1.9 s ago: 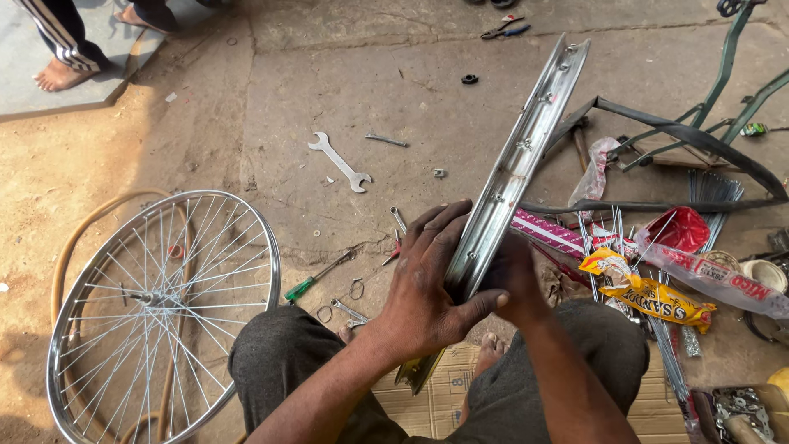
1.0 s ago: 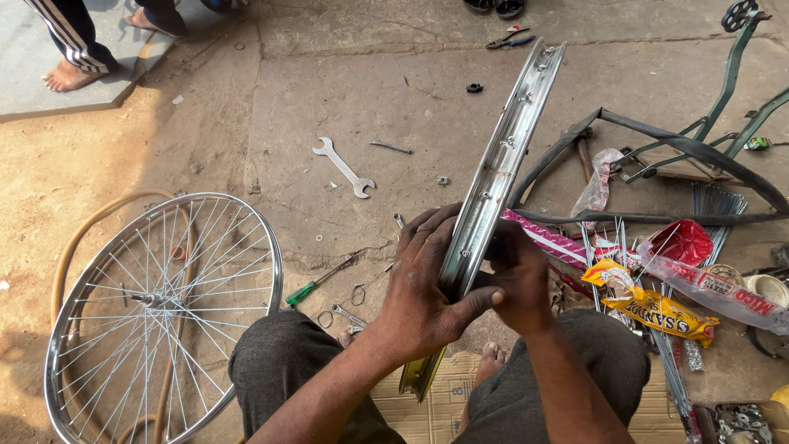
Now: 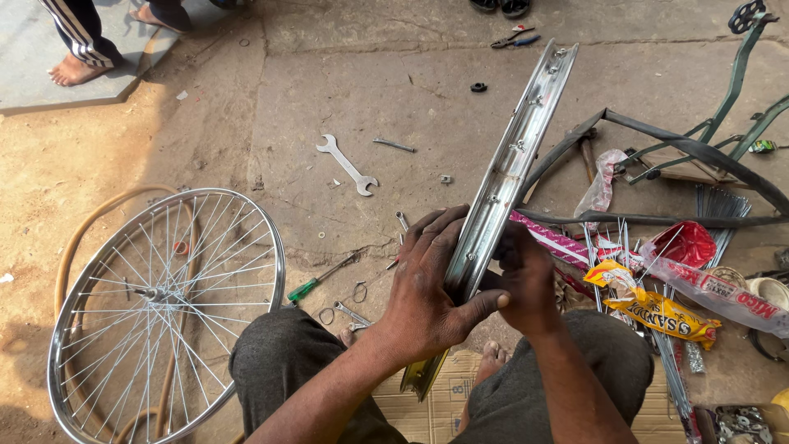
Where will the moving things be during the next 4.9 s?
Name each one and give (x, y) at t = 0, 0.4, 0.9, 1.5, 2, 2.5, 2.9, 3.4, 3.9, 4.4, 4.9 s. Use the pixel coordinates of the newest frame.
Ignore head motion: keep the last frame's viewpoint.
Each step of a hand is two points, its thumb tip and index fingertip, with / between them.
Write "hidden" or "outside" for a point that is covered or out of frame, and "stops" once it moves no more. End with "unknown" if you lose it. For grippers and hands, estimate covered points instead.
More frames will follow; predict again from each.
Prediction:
chrome spoked bicycle wheel: (497, 201) (502, 203) (500, 206) (497, 205) (501, 203) (515, 203) (504, 202) (493, 204) (505, 205) (486, 203) (497, 204)
left hand: (509, 304)/(468, 218) (510, 309)/(471, 218) (512, 309)/(473, 222) (507, 304)/(471, 220) (481, 310)/(469, 245) (499, 291)/(476, 212) (511, 304)/(477, 214) (508, 300)/(471, 217) (510, 302)/(470, 216) (509, 300)/(466, 213) (511, 304)/(472, 217)
right hand: (474, 271)/(485, 239) (494, 281)/(484, 240) (467, 278)/(462, 264) (491, 286)/(491, 265) (515, 249)/(527, 233) (503, 249)/(494, 234) (472, 262)/(468, 240) (465, 268)/(457, 256) (499, 273)/(492, 241) (488, 266)/(484, 241) (484, 263)/(487, 230)

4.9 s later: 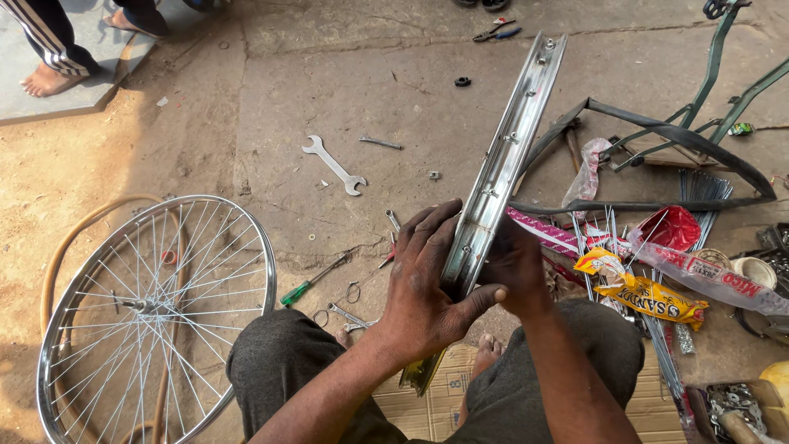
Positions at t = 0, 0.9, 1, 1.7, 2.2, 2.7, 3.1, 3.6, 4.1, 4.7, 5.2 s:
left hand: (506, 298)/(464, 213) (504, 294)/(459, 211) (504, 296)/(460, 213) (503, 301)/(461, 216) (504, 299)/(460, 216) (477, 293)/(455, 228) (463, 309)/(457, 243) (504, 290)/(464, 207) (508, 291)/(462, 209) (514, 293)/(471, 212) (510, 290)/(473, 209)
right hand: (477, 259)/(479, 226) (487, 283)/(476, 253) (477, 255)/(480, 227) (455, 275)/(445, 254) (451, 271)/(450, 250) (491, 233)/(504, 223) (495, 236)/(495, 213) (487, 271)/(485, 252) (491, 256)/(499, 233) (475, 264)/(476, 231) (477, 280)/(468, 245)

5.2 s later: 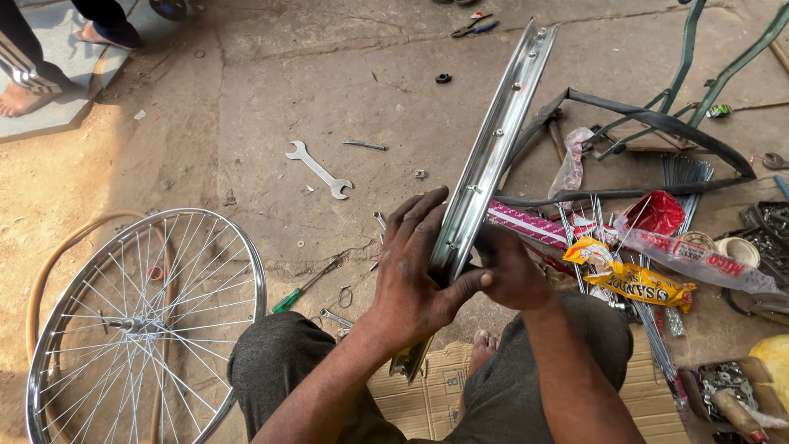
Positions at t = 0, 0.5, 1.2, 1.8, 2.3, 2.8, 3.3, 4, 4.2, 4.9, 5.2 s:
right hand: (462, 274)/(451, 239) (445, 253)/(451, 226) (468, 257)/(472, 225) (453, 255)/(447, 239) (465, 258)/(464, 238) (474, 233)/(464, 216) (445, 269)/(444, 246) (460, 271)/(454, 229) (469, 269)/(468, 247) (481, 257)/(475, 230) (480, 257)/(478, 233)

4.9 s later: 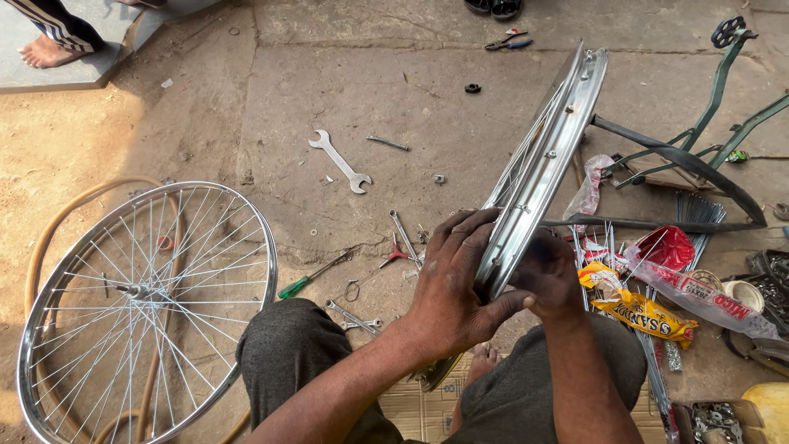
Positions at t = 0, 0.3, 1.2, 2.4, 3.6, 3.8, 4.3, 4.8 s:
chrome spoked bicycle wheel: (521, 207) (520, 208) (501, 207) (496, 217) (499, 253) (494, 247) (497, 247) (485, 247)
left hand: (532, 304)/(496, 222) (525, 298)/(490, 217) (521, 300)/(484, 216) (516, 293)/(475, 209) (470, 273)/(491, 281) (473, 279)/(495, 277) (469, 280)/(492, 281) (461, 277)/(482, 293)
right hand: (513, 272)/(509, 244) (510, 271)/(511, 248) (465, 274)/(472, 262) (475, 293)/(487, 274) (483, 285)/(491, 261) (488, 292)/(487, 263) (493, 321)/(485, 267) (489, 296)/(474, 266)

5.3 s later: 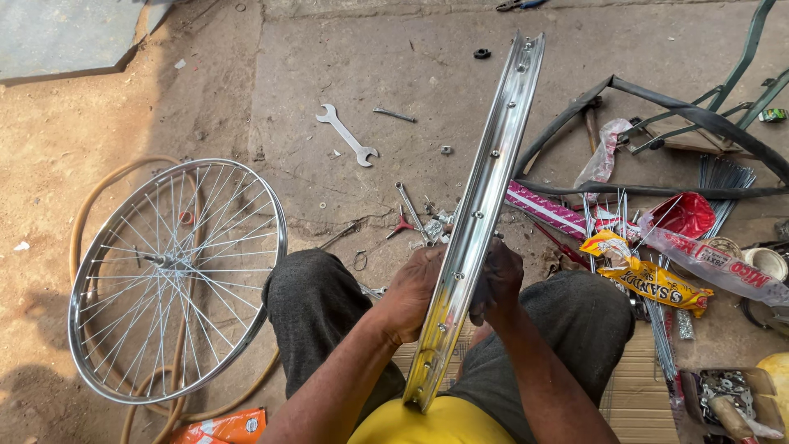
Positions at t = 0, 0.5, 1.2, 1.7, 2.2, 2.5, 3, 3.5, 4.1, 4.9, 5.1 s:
chrome spoked bicycle wheel: (477, 217) (484, 216) (480, 217) (479, 214) (488, 208) (467, 214) (463, 210) (467, 201) (498, 201) (499, 187) (502, 197)
left hand: (449, 252)/(479, 265) (454, 263)/(478, 253) (454, 261)/(478, 258) (442, 249)/(475, 266) (466, 331)/(457, 268) (422, 272)/(460, 272) (436, 265)/(458, 271) (466, 295)/(432, 228) (503, 265)/(473, 196) (506, 279)/(469, 200) (513, 284)/(479, 204)
right hand: (478, 267)/(470, 241) (488, 253)/(471, 240) (471, 263)/(468, 240) (462, 259)/(470, 239) (485, 243)/(491, 239) (470, 247)/(480, 237) (465, 251)/(476, 240) (467, 262)/(476, 247) (513, 212)/(504, 204) (504, 242)/(498, 223) (523, 226)/(508, 206)

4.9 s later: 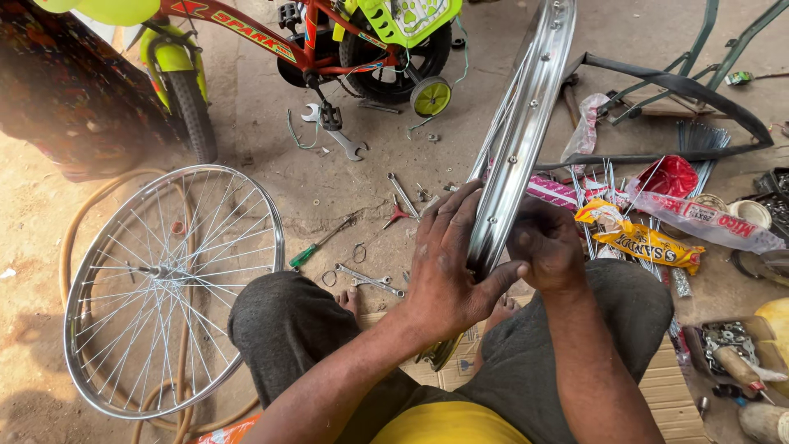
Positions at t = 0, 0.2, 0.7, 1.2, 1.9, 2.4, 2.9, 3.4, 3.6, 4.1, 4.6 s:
chrome spoked bicycle wheel: (508, 173) (511, 183) (504, 184) (501, 185) (508, 178) (509, 181) (515, 182) (512, 182) (521, 184) (499, 185) (522, 178)
left hand: (523, 273)/(479, 189) (532, 278)/(490, 192) (518, 279)/(478, 189) (519, 283)/(479, 195) (520, 287)/(482, 199) (522, 286)/(483, 201) (523, 295)/(487, 208) (522, 293)/(493, 213) (524, 294)/(489, 207) (508, 279)/(476, 200) (493, 273)/(477, 201)
right hand: (514, 232)/(507, 213) (533, 214)/(514, 193) (502, 224)/(492, 208) (480, 237)/(482, 220) (473, 242)/(473, 230) (471, 240)/(483, 217) (495, 250)/(496, 225) (484, 246)/(483, 228) (509, 247)/(503, 222) (508, 241)/(507, 225) (501, 229)/(499, 217)

